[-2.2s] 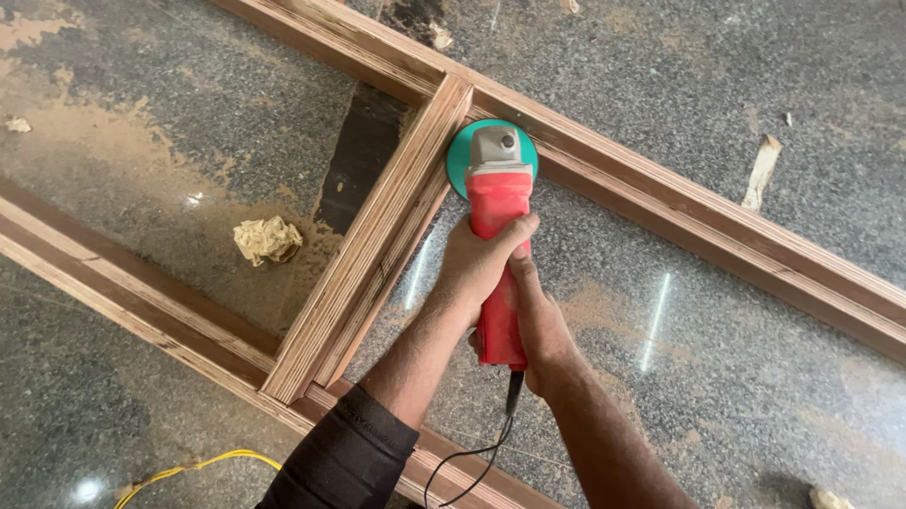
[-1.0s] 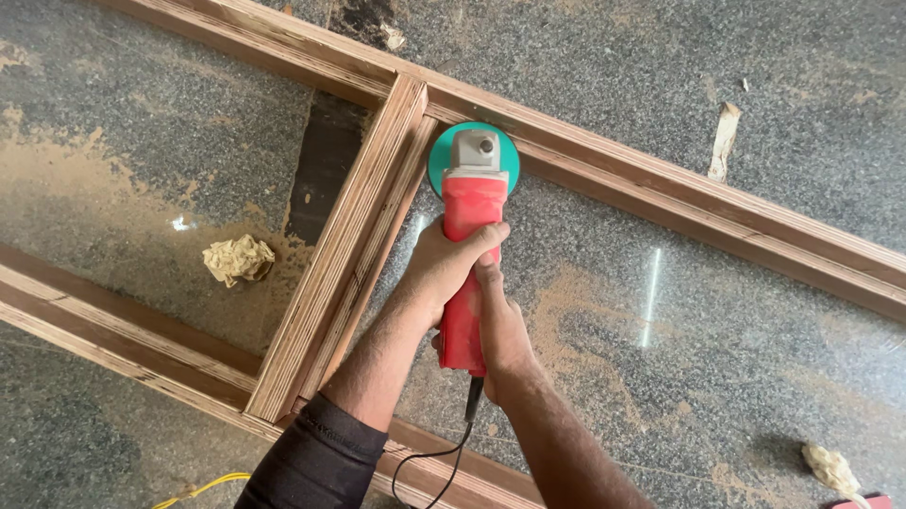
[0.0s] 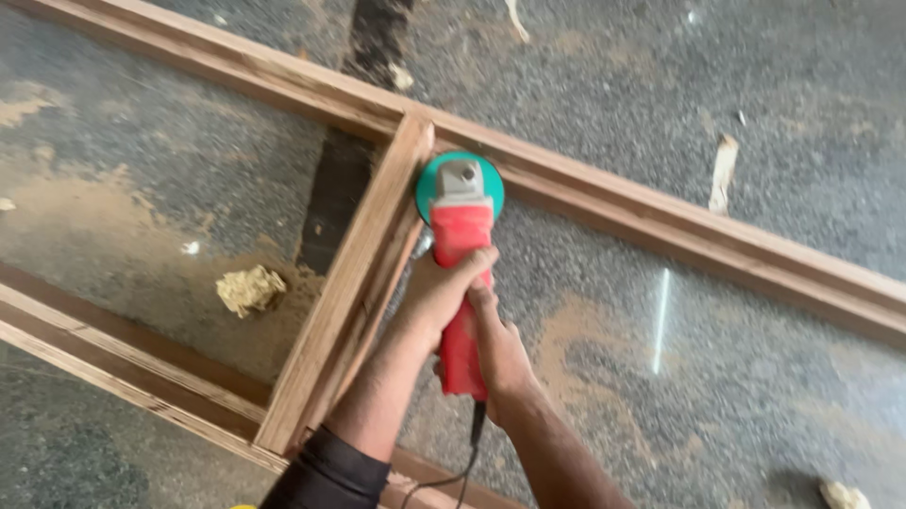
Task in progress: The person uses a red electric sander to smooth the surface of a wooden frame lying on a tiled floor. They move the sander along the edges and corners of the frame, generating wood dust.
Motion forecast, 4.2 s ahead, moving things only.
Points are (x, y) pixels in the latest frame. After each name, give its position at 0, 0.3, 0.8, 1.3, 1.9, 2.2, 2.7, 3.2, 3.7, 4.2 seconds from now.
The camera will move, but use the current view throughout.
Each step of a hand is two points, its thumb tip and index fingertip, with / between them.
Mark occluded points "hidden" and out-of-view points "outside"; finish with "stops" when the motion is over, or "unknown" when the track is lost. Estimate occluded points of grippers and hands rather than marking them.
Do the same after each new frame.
red electric sander with teal disc: (463, 269) (469, 268) (468, 267) (469, 267) (463, 267) (467, 272) (475, 278) (490, 281) (511, 293) (512, 293)
left hand: (491, 251)/(485, 254) (493, 247)/(485, 245) (494, 247)/(481, 247) (496, 242)/(486, 245) (491, 247)/(484, 254) (496, 255)/(491, 261) (506, 262)/(496, 263) (524, 267)/(511, 269) (545, 284)/(533, 281) (548, 286)/(530, 285)
right hand: (484, 280)/(447, 323) (493, 283)/(455, 323) (494, 279)/(460, 332) (496, 276)/(461, 329) (483, 281)/(443, 320) (486, 287)/(444, 323) (493, 294)/(448, 326) (508, 300)/(461, 330) (527, 316)/(477, 342) (530, 316)/(479, 342)

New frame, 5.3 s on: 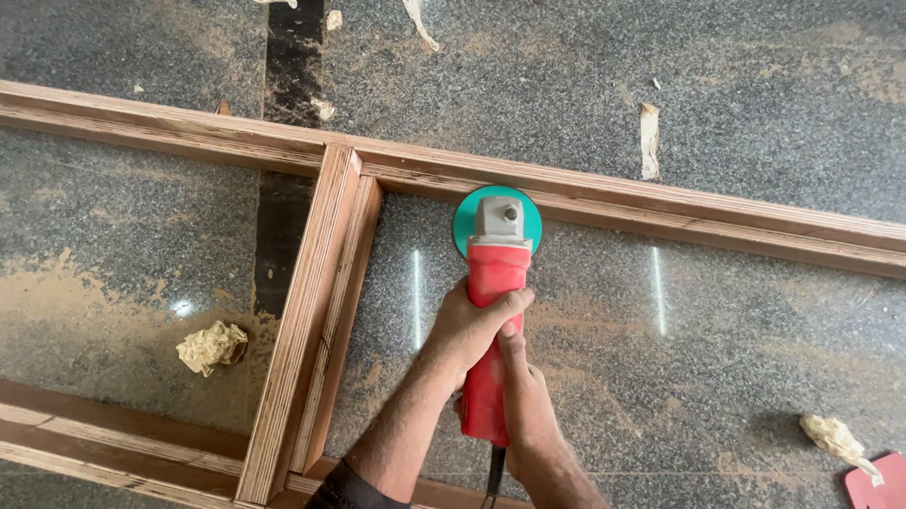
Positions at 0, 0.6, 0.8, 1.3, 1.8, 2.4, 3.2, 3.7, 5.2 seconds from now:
red electric sander with teal disc: (494, 308) (513, 312) (531, 316) (532, 316) (471, 298) (531, 311) (553, 318) (362, 336) outside
left hand: (528, 294)/(515, 286) (545, 301)/(529, 293) (565, 306)/(548, 294) (569, 309)/(551, 300) (499, 283)/(488, 281) (566, 298)/(546, 292) (591, 313)/(572, 305) (390, 334)/(382, 326) outside
right hand: (516, 329)/(470, 363) (534, 334)/(487, 367) (552, 335)/(510, 356) (550, 339)/(502, 366) (490, 315)/(454, 352) (557, 332)/(506, 367) (575, 341)/(526, 362) (439, 280)/(470, 283) (482, 278)/(495, 246)

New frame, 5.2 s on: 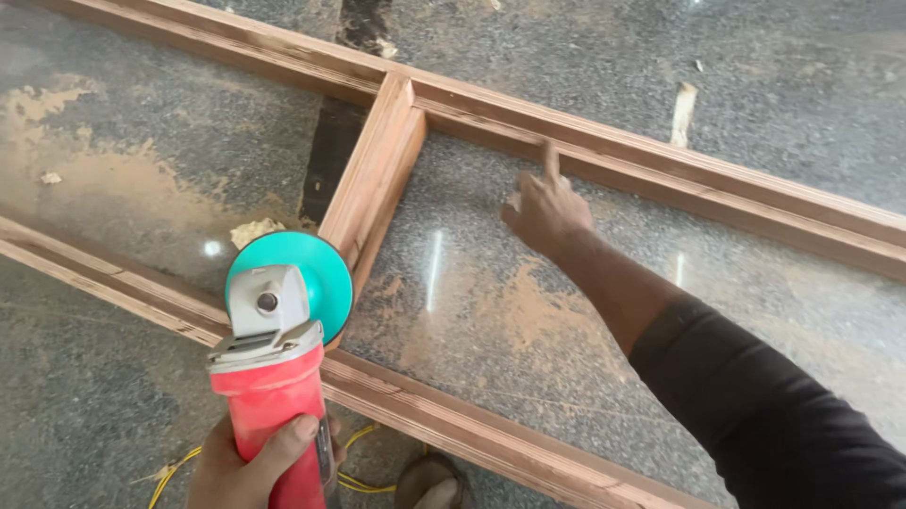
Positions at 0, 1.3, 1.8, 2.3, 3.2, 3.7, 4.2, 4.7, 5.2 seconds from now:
red electric sander with teal disc: (279, 406) (555, 255) (570, 245) (650, 278) (647, 272) (710, 299) (628, 264) (706, 292) (657, 276)
left hand: (310, 416)/(307, 397) (585, 245)/(569, 244) (600, 232)/(584, 236) (692, 273)/(669, 266) (688, 261)/(661, 257) (762, 295)/(734, 289) (669, 252)/(646, 251) (757, 288)/(723, 281) (704, 268)/(675, 264)
right hand: (506, 210)/(523, 186) (572, 274)/(529, 300) (585, 261)/(537, 290) (665, 301)/(608, 309) (666, 293)/(611, 318) (728, 320)/(665, 327) (649, 284)/(596, 306) (731, 315)/(665, 322) (681, 299)/(622, 324)

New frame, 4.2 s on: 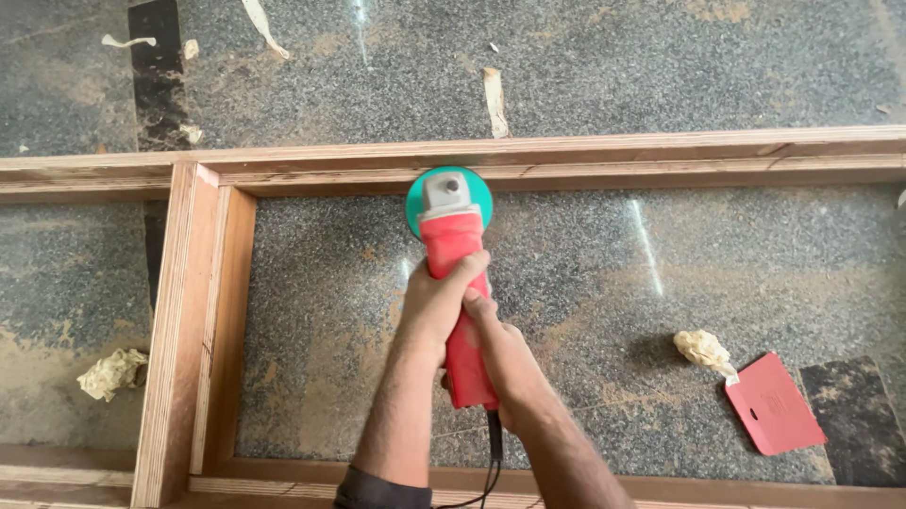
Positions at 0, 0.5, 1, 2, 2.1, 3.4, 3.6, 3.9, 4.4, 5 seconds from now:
red electric sander with teal disc: (457, 279) (542, 279) (491, 279) (517, 279) (521, 278) (393, 275) (345, 280) (472, 360) (675, 347) outside
left hand: (484, 256)/(477, 257) (577, 261)/(560, 259) (524, 259)/(512, 258) (553, 258)/(538, 255) (553, 258)/(538, 253) (417, 255)/(418, 261) (356, 256)/(363, 259) (492, 342)/(484, 338) (724, 341)/(695, 335) outside
right hand: (478, 293)/(447, 330) (566, 296)/(521, 320) (516, 296)/(481, 337) (546, 295)/(508, 329) (547, 295)/(509, 329) (412, 290)/(389, 332) (360, 294)/(355, 332) (508, 379)/(483, 427) (725, 372)/(671, 428) outside

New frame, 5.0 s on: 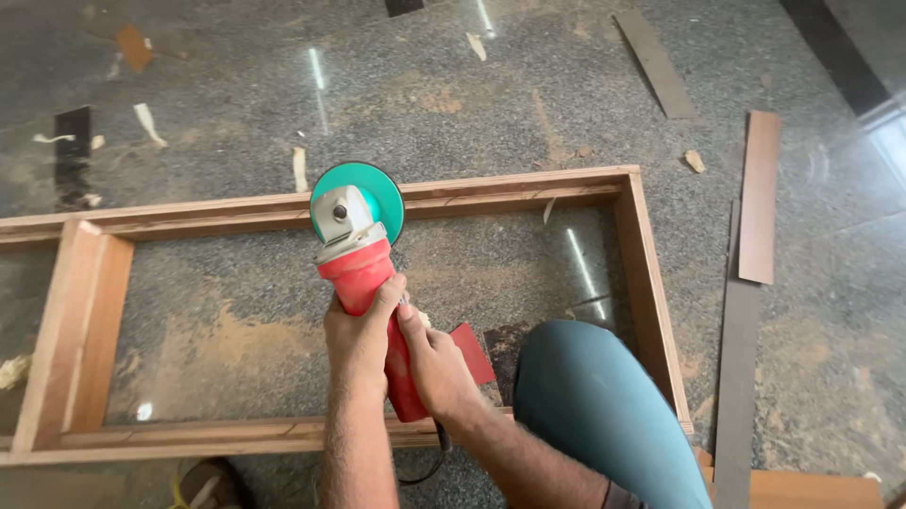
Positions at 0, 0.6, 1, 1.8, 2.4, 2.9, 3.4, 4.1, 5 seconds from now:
red electric sander with teal disc: (371, 294) (391, 292) (459, 293) (438, 272) (439, 272) (389, 273) (415, 273) (415, 272) (354, 275)
left hand: (395, 278)/(381, 274) (421, 277)/(406, 274) (479, 282)/(464, 281) (456, 256)/(442, 262) (454, 257)/(436, 260) (404, 256)/(392, 261) (429, 257)/(415, 259) (429, 259)/(412, 260) (368, 259)/(355, 261)
right hand: (408, 305)/(393, 350) (426, 299)/(403, 342) (482, 303)/(455, 328) (459, 279)/(442, 298) (459, 278)/(436, 295) (414, 279)/(396, 299) (437, 282)/(422, 305) (435, 282)/(418, 300) (376, 279)/(359, 293)

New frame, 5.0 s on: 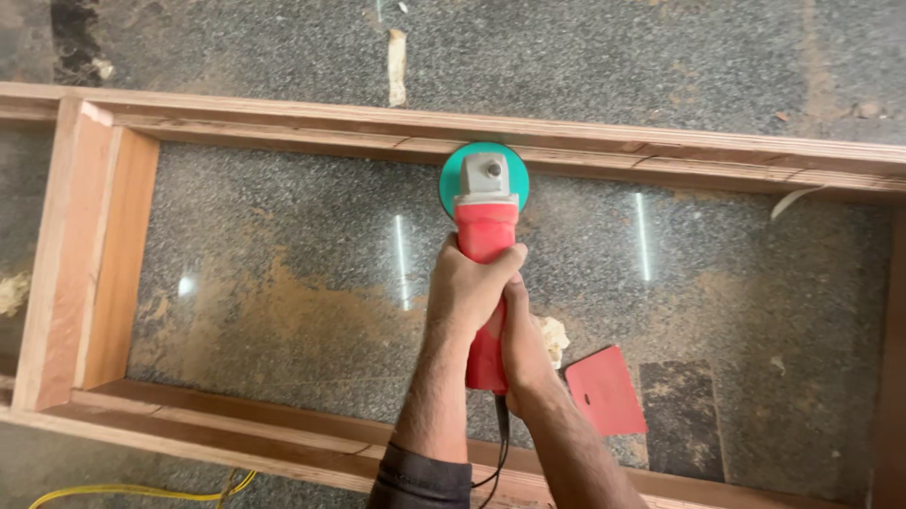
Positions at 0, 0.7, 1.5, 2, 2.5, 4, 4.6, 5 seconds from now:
red electric sander with teal disc: (486, 262) (380, 243) (560, 267) (669, 281) (755, 292) (731, 289) (793, 303) (708, 318)
left hand: (522, 249)/(488, 239) (408, 226)/(395, 226) (605, 252)/(570, 250) (727, 269)/(668, 259) (828, 284)/(747, 262) (799, 280)/(726, 263) (866, 296)/(790, 278) (780, 326)/(732, 293)
right hand: (522, 278)/(479, 283) (411, 252)/(378, 304) (599, 285)/(541, 301) (713, 302)/(638, 305) (808, 315)/(718, 312) (791, 312)/(700, 318) (852, 328)/(755, 311) (736, 370)/(677, 383)

